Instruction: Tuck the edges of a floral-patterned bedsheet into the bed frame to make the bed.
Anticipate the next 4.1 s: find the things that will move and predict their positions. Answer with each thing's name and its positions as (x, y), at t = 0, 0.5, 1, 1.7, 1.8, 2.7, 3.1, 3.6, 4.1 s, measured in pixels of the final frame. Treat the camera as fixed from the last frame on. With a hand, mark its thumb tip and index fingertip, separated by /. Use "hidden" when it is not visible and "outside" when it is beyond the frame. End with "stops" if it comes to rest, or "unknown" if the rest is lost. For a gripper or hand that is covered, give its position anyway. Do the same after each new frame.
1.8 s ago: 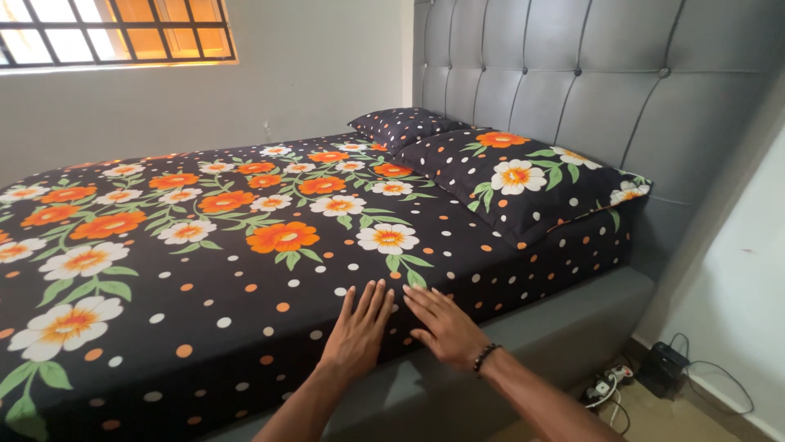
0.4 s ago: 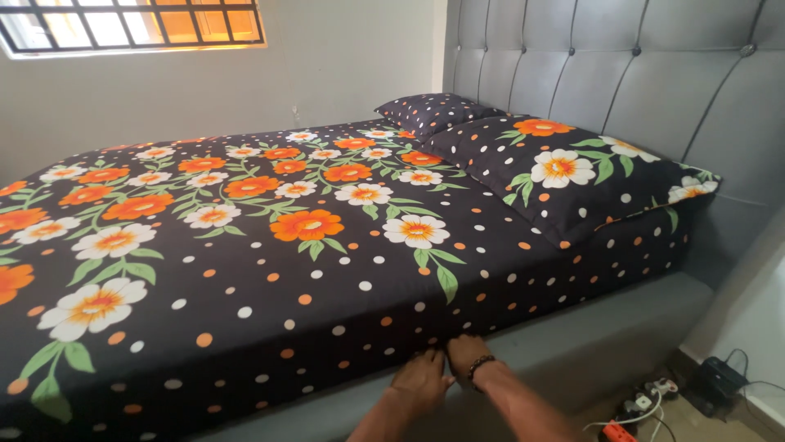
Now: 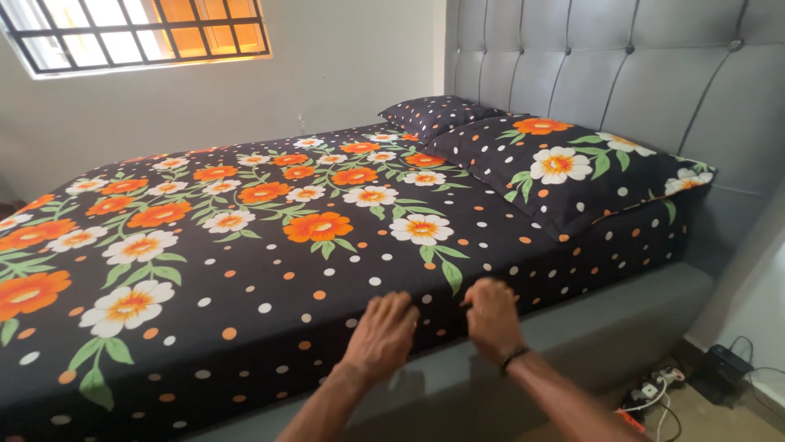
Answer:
black floral bedsheet: (294, 239) (293, 242) (290, 244) (274, 251) (273, 252) (276, 241) (284, 252) (288, 255) (291, 254)
left hand: (412, 331)/(418, 313) (375, 321)/(357, 276) (337, 345)/(324, 289) (356, 384)/(360, 352) (357, 388)/(355, 368) (342, 399)/(343, 391) (328, 416)/(303, 393) (342, 424)/(311, 391) (338, 429)/(310, 388)
right hand: (472, 311)/(469, 301) (398, 311)/(412, 266) (369, 371)/(355, 330) (382, 357)/(366, 344) (380, 360)/(364, 348) (378, 378)/(374, 367) (346, 346)/(335, 347) (348, 358)/(345, 367) (346, 358)/(341, 363)

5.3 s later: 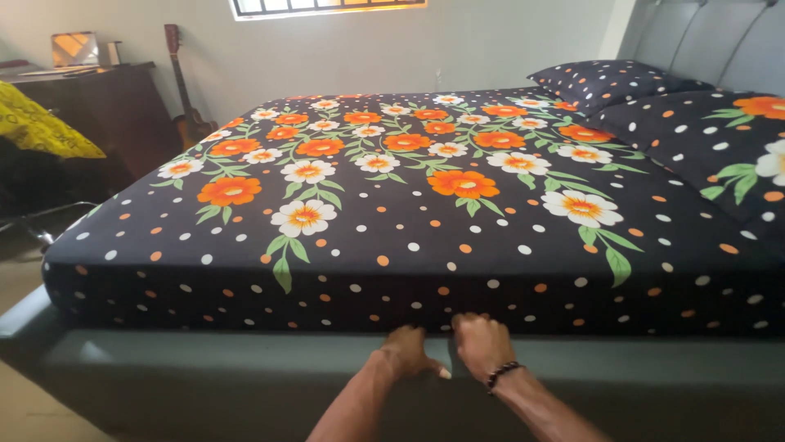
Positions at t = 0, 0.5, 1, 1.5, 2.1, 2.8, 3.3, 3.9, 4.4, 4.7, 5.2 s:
left hand: (446, 379)/(421, 337) (397, 327)/(383, 316) (369, 292)/(358, 262) (374, 314)/(362, 258) (384, 339)/(393, 318) (366, 342)/(373, 338) (326, 333)/(320, 320) (326, 339)/(316, 326) (326, 340)/(319, 325) (325, 342)/(319, 328) (334, 344)/(338, 331)
right hand: (463, 338)/(463, 335) (420, 295)/(425, 256) (395, 273)/(396, 264) (412, 317)/(431, 319) (424, 311)/(417, 305) (386, 338)/(398, 342) (385, 329)/(381, 316) (360, 307)/(361, 305) (350, 279)/(350, 276) (349, 320)/(358, 320) (351, 333)/(351, 321)

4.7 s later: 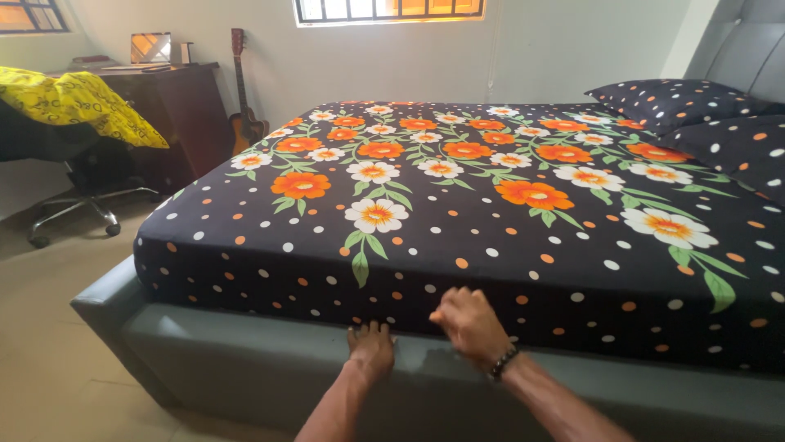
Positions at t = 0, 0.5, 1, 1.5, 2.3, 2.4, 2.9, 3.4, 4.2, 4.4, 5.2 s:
left hand: (393, 341)/(384, 326) (402, 343)/(405, 331) (404, 352)/(407, 332) (405, 349)/(407, 331) (406, 347)/(406, 327) (404, 344)/(404, 327) (398, 252)/(379, 233) (382, 224)/(367, 206) (376, 224)/(360, 206) (377, 235)/(360, 214) (307, 239)/(292, 198)
right hand: (433, 320)/(442, 320) (429, 334)/(427, 322) (415, 285)/(400, 281) (427, 323)/(425, 318) (420, 340)/(422, 339) (427, 345)/(422, 335) (449, 261)/(456, 240) (421, 242)/(427, 216) (416, 215)/(419, 224) (416, 211)/(414, 224) (349, 204)/(337, 185)

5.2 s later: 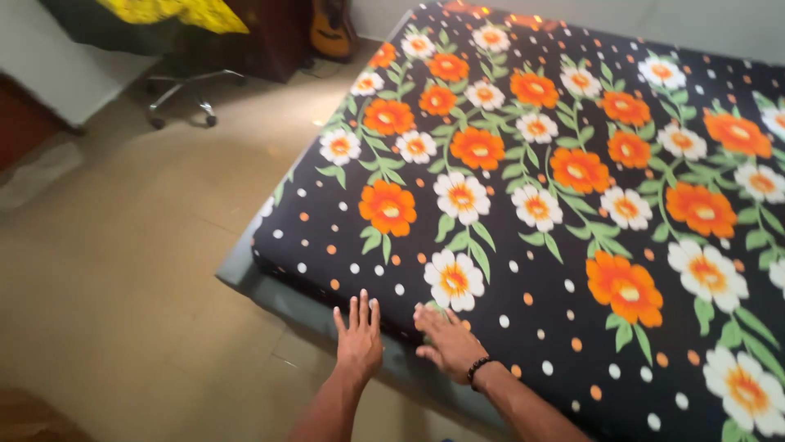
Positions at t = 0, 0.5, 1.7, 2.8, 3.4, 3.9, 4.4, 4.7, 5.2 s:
left hand: (381, 346)/(372, 300) (342, 321)/(328, 268) (204, 244)/(206, 185) (162, 123)/(177, 82) (117, 92)/(139, 53) (105, 77)/(128, 41) (142, 38)/(166, 11) (156, 9)/outside outside
right hand: (417, 359)/(411, 320) (415, 276)/(425, 247) (311, 222)/(334, 192) (263, 126)/(284, 108) (219, 124)/(247, 109) (207, 113)/(235, 101) (223, 76)/(250, 66) (237, 55)/(260, 47) (244, 33)/(266, 25)

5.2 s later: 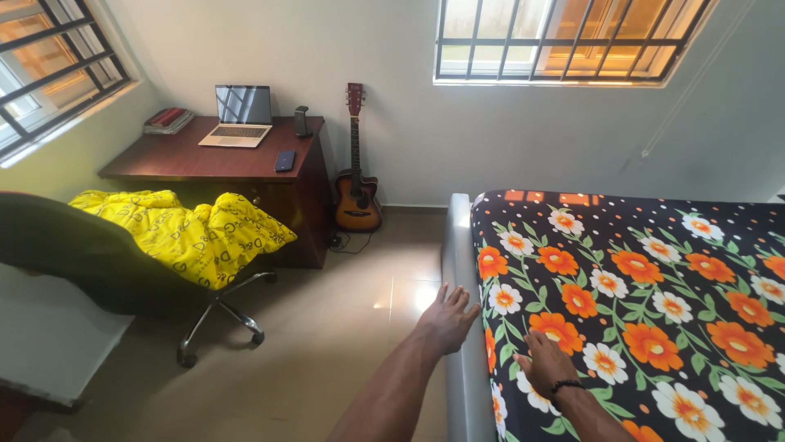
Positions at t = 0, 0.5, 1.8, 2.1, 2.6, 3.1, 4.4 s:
black floral bedsheet: (638, 313) (638, 313) (638, 313) (638, 313) (638, 313) (648, 354) (636, 366)
left hand: (461, 332)/(476, 303) (454, 299)/(472, 280) outside outside outside outside outside
right hand: (516, 357)/(528, 339) (508, 347)/(527, 335) outside outside outside outside outside

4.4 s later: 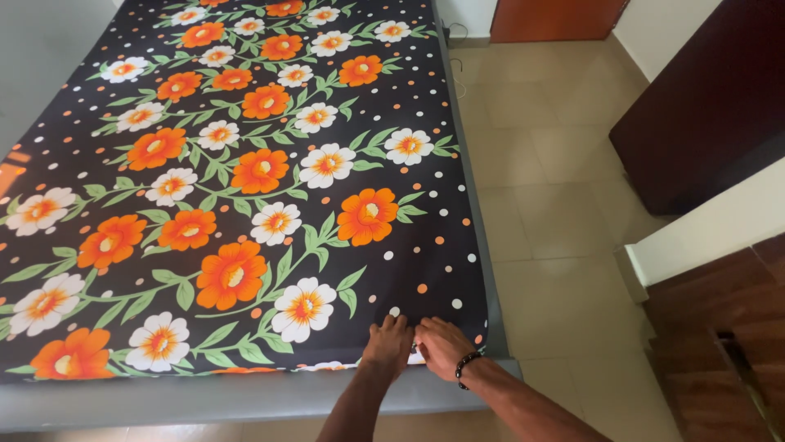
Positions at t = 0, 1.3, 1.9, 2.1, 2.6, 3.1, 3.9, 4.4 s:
black floral bedsheet: (245, 166) (264, 190) (276, 196) (279, 197) (271, 198) (277, 199) (264, 199) (253, 200)
left hand: (403, 352)/(404, 337) (414, 352)/(414, 332) (412, 392)/(414, 359) (429, 393)/(414, 357) (424, 390)/(415, 357) (425, 389)/(419, 357) (412, 374)/(412, 361) (390, 369)/(377, 354)
right hand: (426, 348)/(425, 346) (455, 383)/(436, 357) (449, 392)/(440, 374) (457, 394)/(442, 364) (467, 374)/(462, 348) (464, 375)/(458, 355) (455, 368)/(448, 344) (435, 380)/(429, 360)

